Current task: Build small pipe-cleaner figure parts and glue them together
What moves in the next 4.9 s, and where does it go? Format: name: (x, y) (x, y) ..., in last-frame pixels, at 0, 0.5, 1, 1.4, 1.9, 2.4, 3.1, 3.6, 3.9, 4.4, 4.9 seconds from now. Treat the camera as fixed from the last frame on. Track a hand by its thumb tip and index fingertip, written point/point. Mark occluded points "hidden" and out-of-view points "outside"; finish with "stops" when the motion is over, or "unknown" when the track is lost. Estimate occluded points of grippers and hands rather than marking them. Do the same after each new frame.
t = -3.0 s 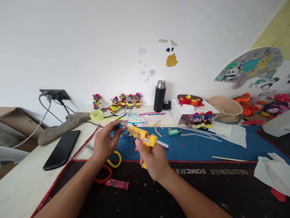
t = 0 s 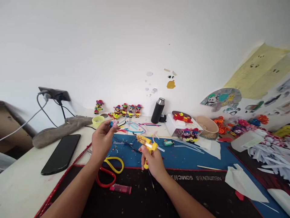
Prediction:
yellow hot glue gun: (147, 144) (135, 161) (134, 163) (134, 165) (130, 172) stops
pink and blue pipe-cleaner figure head: (114, 124) (116, 124) (117, 125) (118, 126) (119, 127) (124, 129) (130, 133) (130, 133) (132, 134) (136, 140) (137, 141)
coiled red pipe cleaner: hidden (153, 155) (153, 155) (153, 155) (153, 155) (153, 155) (152, 154) (152, 156) (149, 153) (142, 141) (145, 140)
left hand: (118, 124)/(116, 121) (119, 125)/(117, 122) (120, 126)/(119, 122) (121, 127)/(119, 123) (122, 127)/(120, 124) (127, 130)/(125, 127) (131, 136)/(130, 131) (132, 136)/(130, 131) (133, 136)/(131, 133) (136, 142)/(137, 139) (137, 143)/(138, 140)
right hand: (142, 144)/(139, 151) (131, 166)/(137, 164) (134, 168)/(139, 162) (131, 173)/(139, 165) (135, 174)/(138, 164) (156, 154)/(155, 154) (152, 156)/(152, 152) (152, 158)/(153, 156) (148, 155)/(150, 155) (139, 143)/(142, 145) (144, 142)/(145, 145)

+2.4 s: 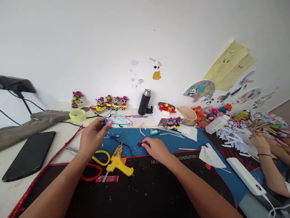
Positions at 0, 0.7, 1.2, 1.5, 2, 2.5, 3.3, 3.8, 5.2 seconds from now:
pink and blue pipe-cleaner figure head: (108, 122) (115, 125) (115, 126) (117, 127) (122, 132) (123, 133) (124, 135) stops
coiled red pipe cleaner: (140, 144) (139, 143) (139, 146) (135, 143) (127, 132) (130, 130) stops
left hand: (111, 123)/(109, 119) (116, 128)/(115, 124) (117, 128)/(115, 124) (118, 129)/(116, 126) (122, 134)/(123, 131) (123, 135)/(124, 132) (125, 136)/(126, 133) (124, 137)/(127, 134) (128, 136)/(126, 134)
right hand: (143, 144)/(142, 144) (139, 146)/(139, 142) (139, 147)/(140, 146) (135, 145)/(137, 145) (125, 134)/(129, 136) (129, 133)/(131, 136) (129, 131)/(130, 139) (129, 131)/(130, 140) (136, 126)/(132, 136)

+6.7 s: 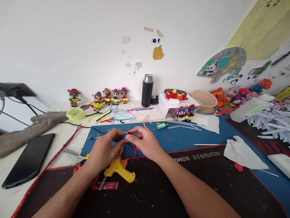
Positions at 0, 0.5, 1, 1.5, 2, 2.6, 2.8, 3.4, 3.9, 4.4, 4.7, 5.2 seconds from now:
pink and blue pipe-cleaner figure head: (125, 136) (124, 136) (125, 137) (125, 138) (124, 137) (124, 138) (124, 138) (118, 130) (121, 132) (125, 137) stops
coiled red pipe cleaner: (128, 133) (127, 133) (128, 135) (128, 137) (127, 135) (127, 137) (126, 137) (118, 125) (122, 127) (126, 130) stops
left hand: (127, 139)/(125, 136) (126, 137)/(122, 135) (127, 138)/(124, 135) (128, 139)/(126, 137) (127, 138)/(124, 136) (127, 139)/(125, 137) (126, 139)/(125, 137) (121, 130)/(120, 128) (123, 131)/(123, 130) (128, 137)/(127, 138) (129, 138)/(128, 141) (128, 134)/(129, 137)
right hand: (125, 135)/(127, 135) (127, 131)/(127, 133) (128, 131)/(130, 134) (126, 132)/(129, 135) (126, 132)/(128, 135) (125, 135)/(129, 136) (125, 135)/(128, 136) (129, 129)/(130, 135) (127, 131)/(130, 134) (126, 133)/(131, 136) (126, 133)/(131, 137) (127, 131)/(131, 135)

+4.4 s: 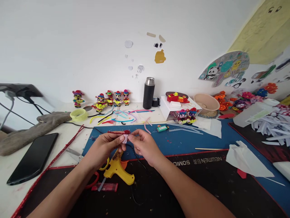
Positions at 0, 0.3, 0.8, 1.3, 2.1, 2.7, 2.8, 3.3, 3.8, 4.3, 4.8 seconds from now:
pink and blue pipe-cleaner figure head: (126, 138) (125, 139) (126, 137) (126, 139) (127, 139) (124, 135) (124, 135) (124, 134) (124, 135) (124, 136) (115, 130)
coiled red pipe cleaner: (127, 132) (127, 133) (127, 131) (127, 133) (127, 133) (124, 129) (124, 129) (123, 128) (125, 129) (126, 132) (117, 125)
left hand: (128, 139)/(128, 140) (129, 140)/(128, 142) (128, 135)/(129, 138) (130, 137)/(130, 137) (131, 138)/(131, 138) (125, 134)/(125, 132) (125, 134)/(126, 132) (125, 133)/(125, 137) (126, 135)/(126, 134) (127, 137)/(126, 135) (118, 129)/(116, 127)
right hand: (127, 134)/(131, 138) (127, 135)/(132, 138) (128, 132)/(132, 137) (127, 134)/(131, 137) (127, 135)/(131, 137) (124, 137)/(127, 140) (123, 138)/(127, 140) (123, 138)/(127, 141) (125, 135)/(128, 141) (125, 135)/(128, 142) (123, 136)/(126, 144)

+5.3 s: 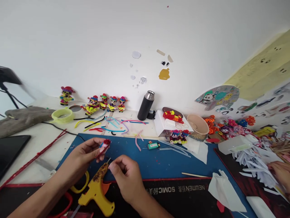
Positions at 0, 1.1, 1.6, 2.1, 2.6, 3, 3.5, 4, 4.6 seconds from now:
pink and blue pipe-cleaner figure head: (104, 148) (111, 156) (112, 156) (112, 159) (113, 159) (112, 159) (113, 155) (106, 150) (108, 153)
coiled red pipe cleaner: (107, 142) (116, 153) (117, 154) (118, 156) (118, 157) (118, 157) (117, 153) (108, 145) (110, 146)
left hand: (106, 150)/(107, 144) (115, 159)/(114, 150) (112, 159)/(114, 145) (112, 161)/(115, 148) (110, 161)/(115, 149) (112, 162)/(115, 151) (115, 159)/(114, 146) (109, 151)/(108, 143) (111, 154)/(109, 147)
right hand: (109, 164)/(110, 172) (116, 159)/(117, 164) (117, 158)/(119, 157) (115, 161)/(115, 156) (114, 161)/(115, 158) (114, 161)/(116, 158) (119, 156)/(116, 152) (119, 156)/(121, 161) (125, 152)/(129, 167)

